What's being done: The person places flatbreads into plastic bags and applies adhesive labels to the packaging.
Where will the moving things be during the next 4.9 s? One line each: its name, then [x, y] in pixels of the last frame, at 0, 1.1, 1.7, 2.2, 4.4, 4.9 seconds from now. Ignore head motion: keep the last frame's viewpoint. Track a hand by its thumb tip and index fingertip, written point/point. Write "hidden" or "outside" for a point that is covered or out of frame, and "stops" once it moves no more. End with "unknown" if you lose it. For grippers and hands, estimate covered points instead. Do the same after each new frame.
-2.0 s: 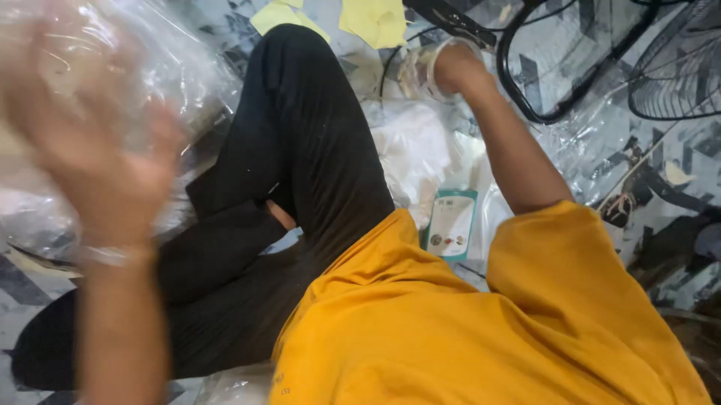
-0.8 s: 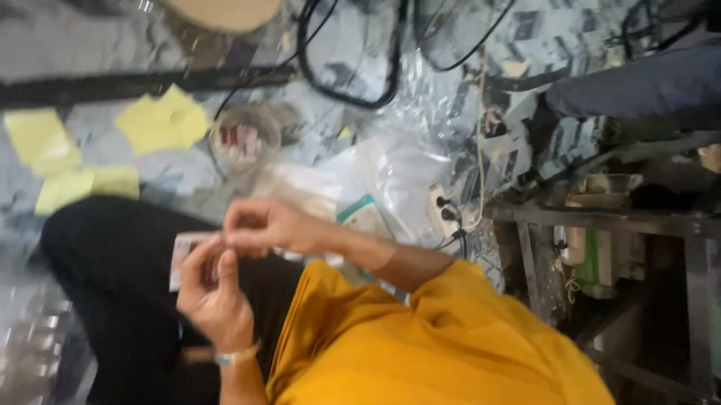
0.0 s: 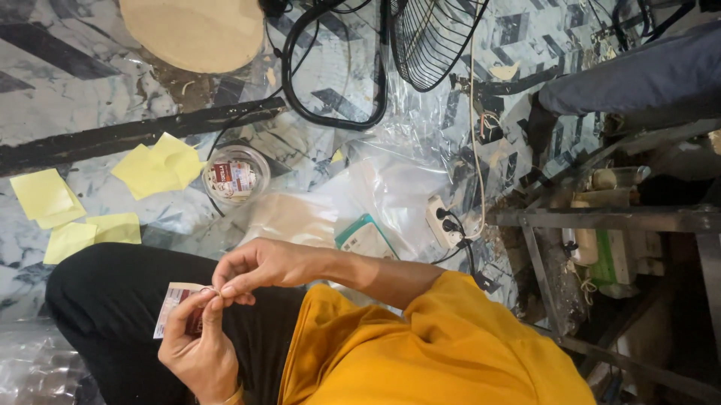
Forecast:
red and white tortilla label: [180, 309] [156, 310] [130, 311] outside outside outside
clear bag of flatbreads: [34, 366] [34, 366] [34, 366] [34, 366] outside outside
left hand: [216, 298]/[208, 294] [191, 319]/[180, 328] [145, 331]/[146, 330] outside outside outside
right hand: [230, 289]/[221, 295] [199, 315]/[197, 312] [198, 159]/[190, 136] [102, 382]/outside outside outside

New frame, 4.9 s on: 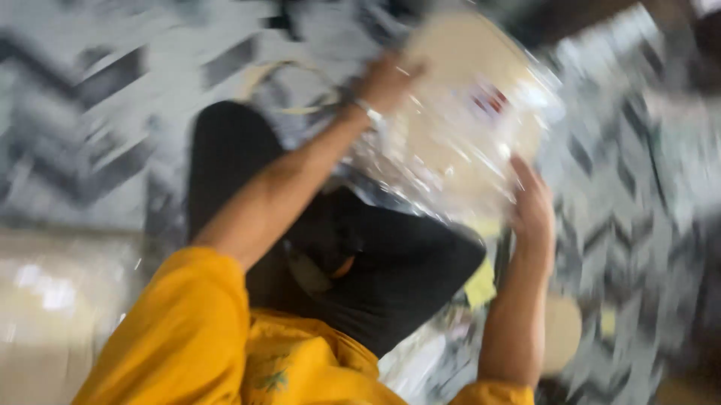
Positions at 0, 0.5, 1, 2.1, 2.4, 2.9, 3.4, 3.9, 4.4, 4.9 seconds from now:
red and white tortilla label: [487, 104] [322, 113] outside hidden hidden outside stops
clear bag of flatbreads: [462, 113] [325, 138] [23, 144] [4, 190] outside stops
red and white tortilla label: hidden hidden hidden hidden hidden [411, 353] [363, 320] [364, 296] [361, 301] [360, 303]
left hand: [426, 76]/[416, 70] [262, 135]/[273, 115] [53, 182]/[17, 188] [260, 220]/[248, 197] [323, 274]/[325, 258] [384, 372]/[400, 336] [373, 317]/[376, 285] [368, 327]/[371, 316] [362, 338]/[365, 327] [361, 337]/[362, 327]
right hand: [517, 158]/[505, 157] [398, 144]/[412, 118] [100, 88]/[106, 75] [432, 361]/[433, 357] [417, 338]/[419, 338] [416, 372]/[414, 367] [379, 334]/[378, 332] [375, 333]/[372, 327] [363, 335]/[364, 331] [364, 335]/[363, 333]

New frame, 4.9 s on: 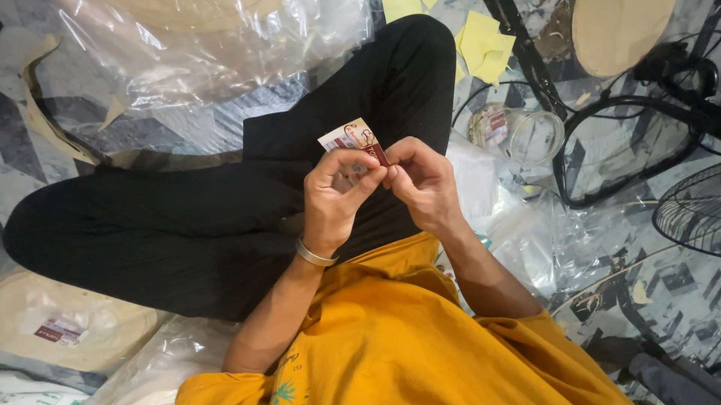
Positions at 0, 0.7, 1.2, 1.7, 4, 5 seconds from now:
red and white tortilla label: [354, 142] [345, 131] [339, 101] [342, 106] [381, 40] hidden
left hand: [382, 173]/[373, 163] [376, 160]/[366, 153] [361, 157]/[343, 152] [344, 165]/[335, 145] [336, 77]/[299, 34] unknown
right hand: [390, 168]/[387, 167] [387, 156]/[381, 155] [386, 135]/[382, 127] [367, 127]/[371, 125] outside unknown

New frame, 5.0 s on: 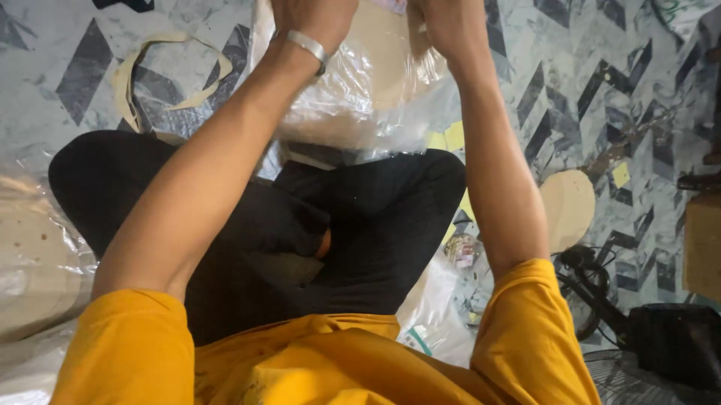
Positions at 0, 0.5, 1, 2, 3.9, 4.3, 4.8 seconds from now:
clear plastic glove: hidden hidden hidden [444, 278] [530, 231] [423, 223] [435, 199]

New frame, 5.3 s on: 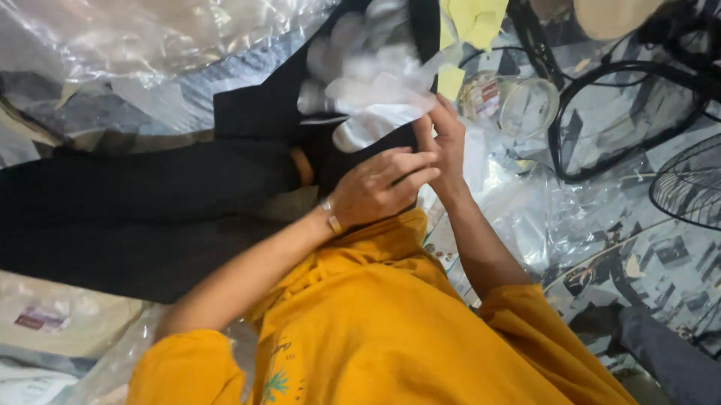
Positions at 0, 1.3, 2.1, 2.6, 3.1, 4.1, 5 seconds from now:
clear bag of flatbreads: [146, 28] [146, 28] outside outside outside outside outside
clear plastic glove: [372, 90] [232, 92] outside hidden hidden outside hidden
left hand: [417, 185]/[436, 172] [37, 3]/[25, 3] [54, 12]/[42, 0] outside unknown
right hand: [417, 114]/[407, 103] [248, 75]/[237, 70] outside outside outside outside [365, 121]/[366, 109]

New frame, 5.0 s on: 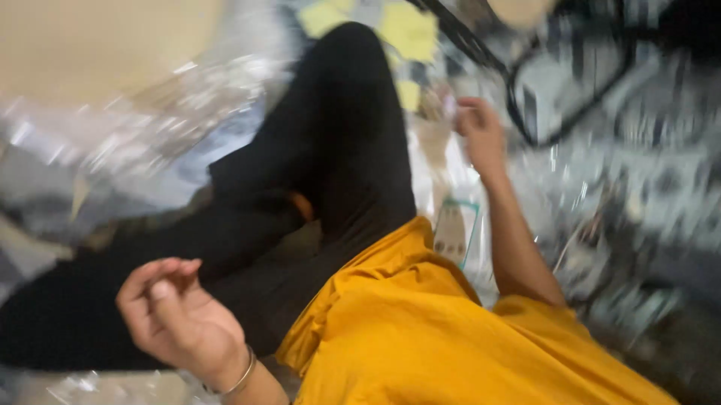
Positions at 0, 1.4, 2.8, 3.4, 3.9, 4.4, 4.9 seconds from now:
clear plastic glove: hidden [435, 248] [541, 185] [436, 173] [425, 186] [408, 167] [417, 181]
left hand: [158, 285]/[157, 270] [252, 250]/[247, 229] [517, 213]/[535, 207] [425, 215]/[438, 210] [423, 221]/[424, 216] [393, 195]/[385, 190] [408, 212]/[366, 191]
right hand: [463, 108]/[458, 100] [433, 273]/[436, 270] [609, 194]/[596, 169] [448, 231]/[495, 187] [464, 201]/[454, 189] [453, 164]/[452, 167] [432, 225]/[422, 199]

